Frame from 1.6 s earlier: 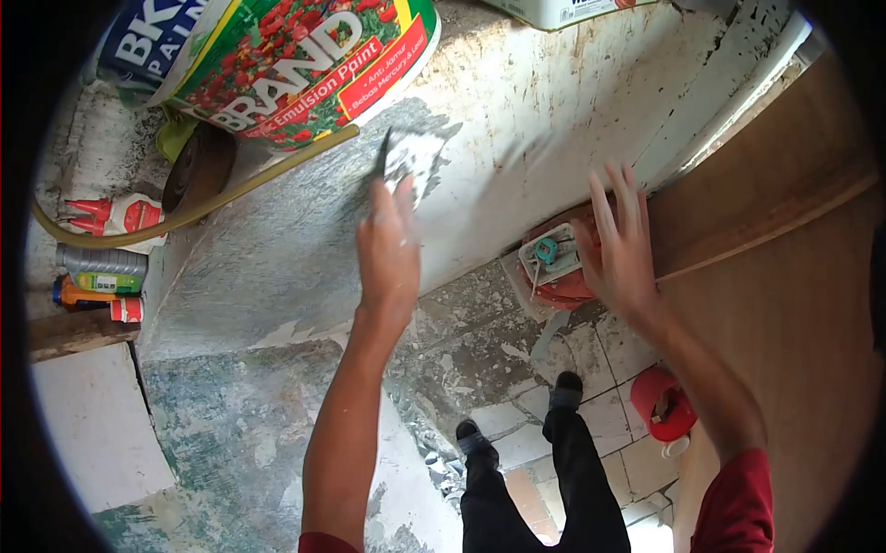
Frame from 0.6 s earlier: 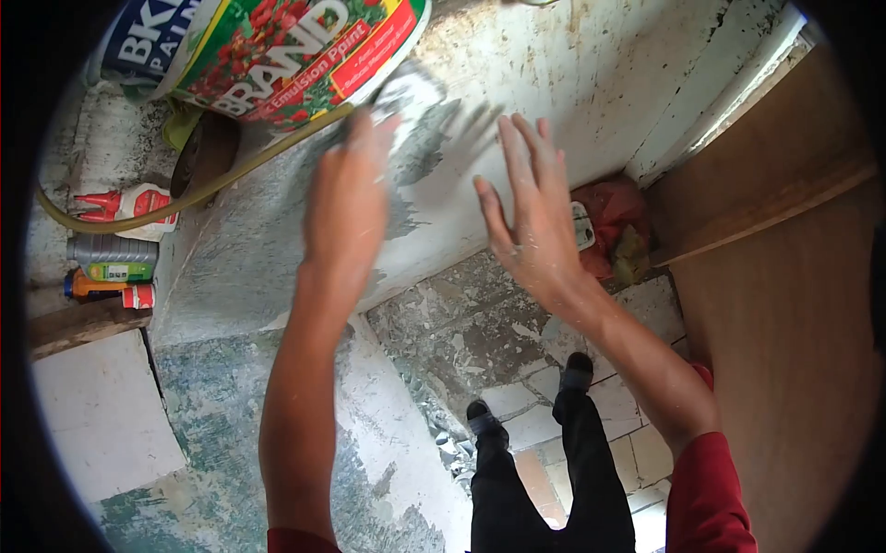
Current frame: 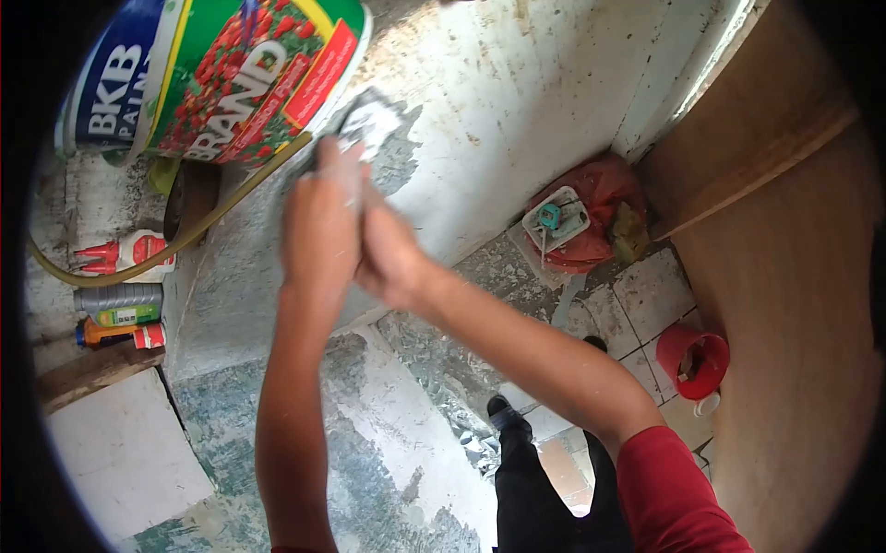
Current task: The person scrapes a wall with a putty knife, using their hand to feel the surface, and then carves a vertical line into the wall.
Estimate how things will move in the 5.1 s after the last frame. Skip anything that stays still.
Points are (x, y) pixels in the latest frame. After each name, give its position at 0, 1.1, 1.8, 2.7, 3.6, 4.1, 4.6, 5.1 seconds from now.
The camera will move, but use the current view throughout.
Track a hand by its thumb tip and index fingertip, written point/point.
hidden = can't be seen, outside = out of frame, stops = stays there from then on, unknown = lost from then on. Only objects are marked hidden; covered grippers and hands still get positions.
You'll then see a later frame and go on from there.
metal putty knife: (357, 147) (386, 172) (370, 192) (369, 240) (378, 240) (357, 249) (358, 255) (370, 252)
left hand: (355, 155)/(344, 162) (371, 190)/(362, 192) (360, 207)/(357, 206) (361, 212)/(385, 224) (381, 225)/(380, 228) (364, 227)/(355, 243) (354, 240)/(352, 251) (318, 246)/(331, 215)
right hand: (366, 163)/(315, 180) (366, 196)/(340, 217) (364, 207)/(335, 221) (359, 258)/(370, 237) (361, 253)/(349, 268) (352, 254)/(346, 263) (351, 273)/(355, 267) (363, 270)/(381, 250)

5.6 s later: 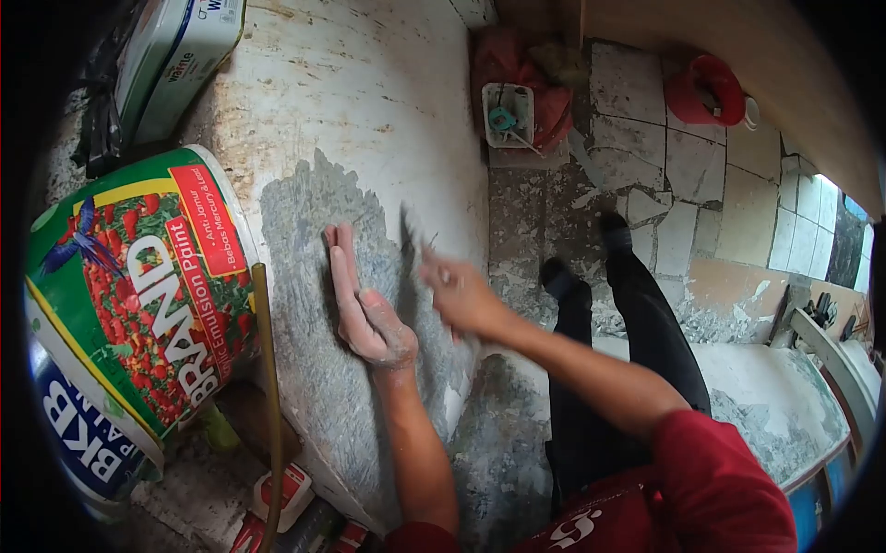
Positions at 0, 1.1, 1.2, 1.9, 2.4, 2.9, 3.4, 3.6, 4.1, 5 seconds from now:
metal putty knife: (429, 254) (434, 248) (440, 296) (450, 242) (478, 326) (433, 233) (430, 235) (435, 262) (455, 297) (436, 254)
left hand: (362, 292)/(329, 245) (352, 291)/(300, 262) (350, 293)/(300, 264) (350, 295)/(295, 269) (350, 297)/(301, 270) (348, 297)/(298, 273) (355, 296)/(307, 273) (353, 295)/(302, 276) (348, 302)/(291, 285) (364, 292)/(314, 276)
right hand: (423, 269)/(424, 246) (442, 275)/(435, 246) (448, 320)/(437, 289) (452, 267)/(451, 245) (499, 368)/(488, 314) (441, 285)/(436, 255) (441, 282)/(437, 258) (451, 284)/(441, 243) (450, 296)/(445, 259) (451, 269)/(441, 234)

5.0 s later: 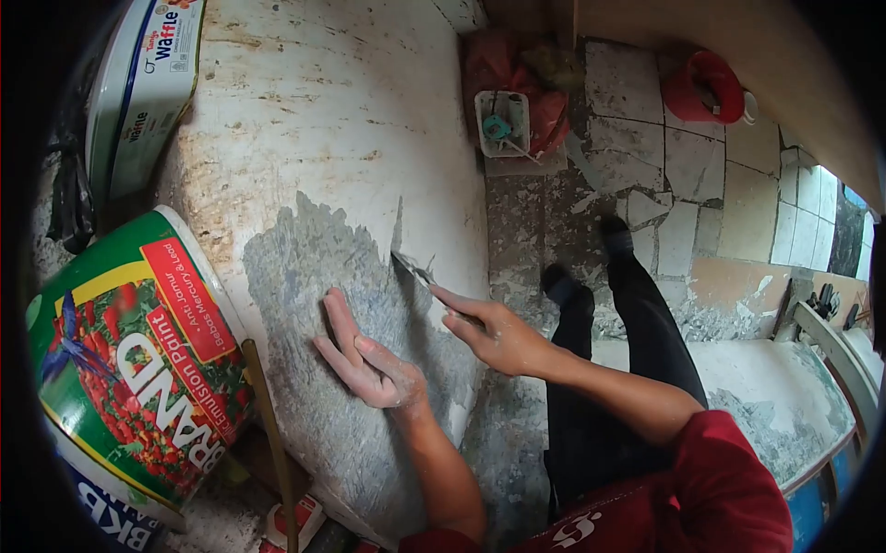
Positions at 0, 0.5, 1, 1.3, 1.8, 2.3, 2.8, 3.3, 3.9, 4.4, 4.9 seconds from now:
metal putty knife: (433, 288) (442, 219) (440, 176) (440, 180) (442, 179) (445, 191) (448, 207) (445, 153) (448, 150) (451, 118) (445, 72)
left hand: (360, 340)/(308, 330) (361, 343)/(306, 334) (384, 277)/(333, 256) (380, 270)/(333, 249) (381, 276)/(337, 258) (387, 278)/(341, 263) (399, 274)/(352, 259) (401, 296)/(357, 283) (415, 278)/(367, 268) (419, 279)/(370, 269) (447, 293)/(401, 283)
right hand: (449, 303)/(437, 265) (440, 232)/(434, 206) (433, 203)/(432, 187) (441, 207)/(438, 198) (442, 190)/(438, 172) (445, 209)/(438, 188) (451, 224)/(440, 202) (445, 166)/(440, 147) (450, 166)/(441, 151) (444, 124)/(442, 114) (440, 77)/(439, 72)

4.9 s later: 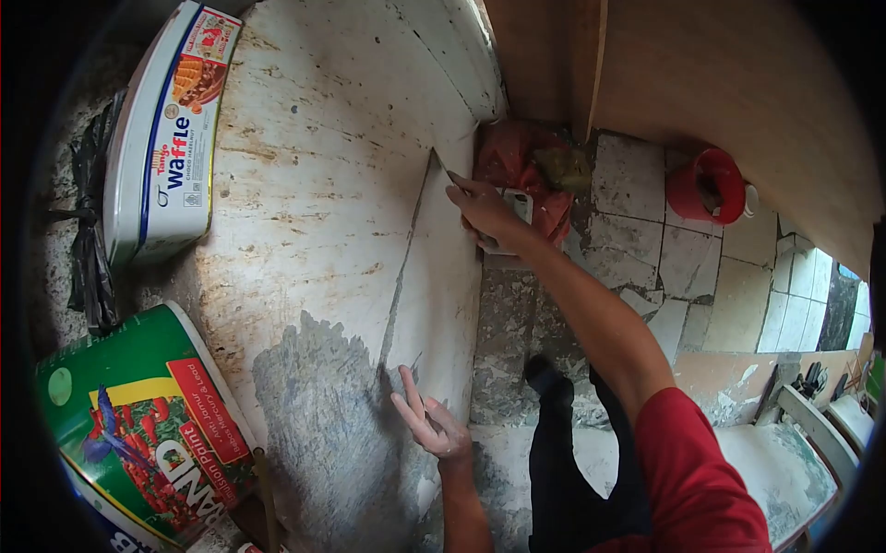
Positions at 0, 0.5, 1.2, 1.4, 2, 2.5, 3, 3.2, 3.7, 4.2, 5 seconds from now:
metal putty knife: (455, 181) (457, 158) (572, 435) (517, 445) (399, 428) (398, 410) (398, 414) (400, 417) (391, 397) (401, 371) (396, 404)
left hand: (427, 404)/(387, 390) (451, 406)/(413, 392) (503, 435)/(471, 427) (490, 438)/(495, 425) (388, 408)/(397, 418) (386, 400)/(397, 405) (386, 405)/(399, 418) (387, 405)/(399, 425) (377, 384)/(394, 408) (388, 363)/(402, 384) (379, 386)/(400, 408)
right hand: (449, 188)/(450, 178) (450, 165)/(448, 169) (569, 446)/(568, 431) (521, 460)/(515, 439) (405, 448)/(407, 447) (408, 439)/(410, 440) (411, 446)/(416, 444) (413, 446)/(418, 442) (402, 426)/(407, 425) (413, 399)/(420, 416) (410, 424)/(410, 431)

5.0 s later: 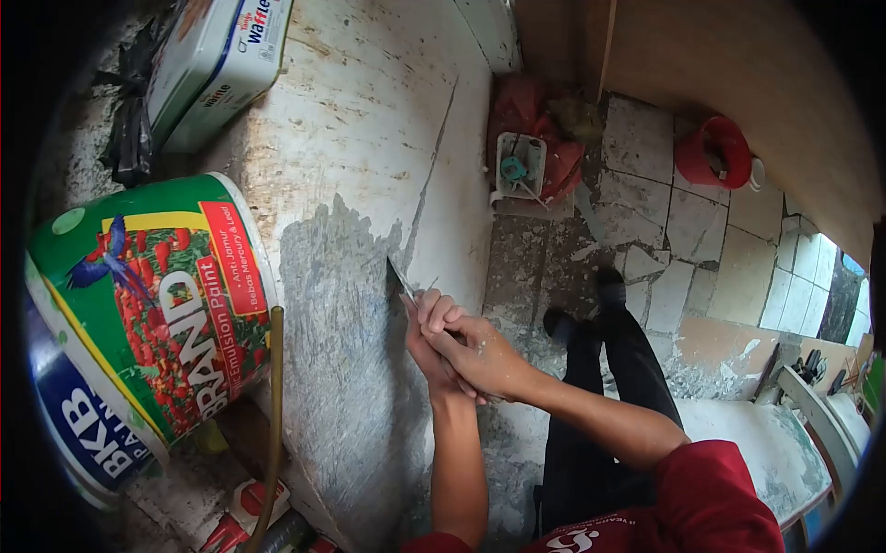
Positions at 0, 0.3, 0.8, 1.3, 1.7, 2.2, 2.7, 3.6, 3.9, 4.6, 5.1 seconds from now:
metal putty knife: (418, 304) (422, 308) (437, 271) (425, 271) (439, 239) (451, 206) (454, 215) (452, 207) (455, 192) (455, 209) (459, 194)
left hand: (402, 287)/(422, 310) (400, 300)/(423, 319) (418, 257)/(438, 280) (405, 263)/(427, 282) (428, 235)/(447, 257) (432, 193)/(461, 210) (440, 204)/(466, 220) (445, 196)/(463, 218) (432, 182)/(450, 195) (438, 202)/(453, 215) (444, 183)/(457, 200)
right hand: (433, 320)/(432, 335) (437, 316)/(438, 330) (445, 282)/(451, 312) (434, 288)/(434, 301) (433, 248)/(435, 278) (458, 211)/(458, 237) (466, 217)/(462, 236) (457, 223)/(464, 245) (461, 205)/(463, 226) (468, 223)/(469, 245) (465, 202)/(468, 225)

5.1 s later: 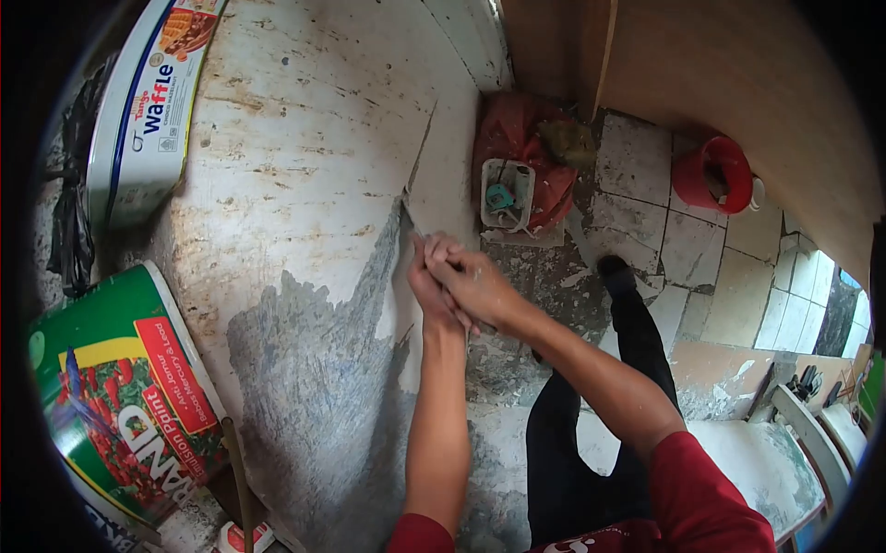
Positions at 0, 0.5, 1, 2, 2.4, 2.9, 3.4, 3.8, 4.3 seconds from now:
metal putty knife: (428, 249) (428, 271) (423, 238) (436, 191) (438, 178) (431, 174) (445, 148) (451, 133) (497, 140)
left hand: (412, 235)/(426, 255) (404, 255)/(424, 275) (400, 230)/(420, 246) (428, 184)/(444, 202) (425, 161)/(447, 179) (409, 173)/(429, 188) (425, 138)/(445, 149) (431, 123)/(448, 120) (478, 124)/(503, 126)
right hand: (433, 261)/(437, 284) (436, 283)/(441, 306) (423, 247)/(427, 275) (441, 196)/(442, 220) (446, 182)/(449, 203) (437, 179)/(437, 197) (449, 150)/(448, 171) (449, 135)/(450, 146) (501, 122)/(494, 134)

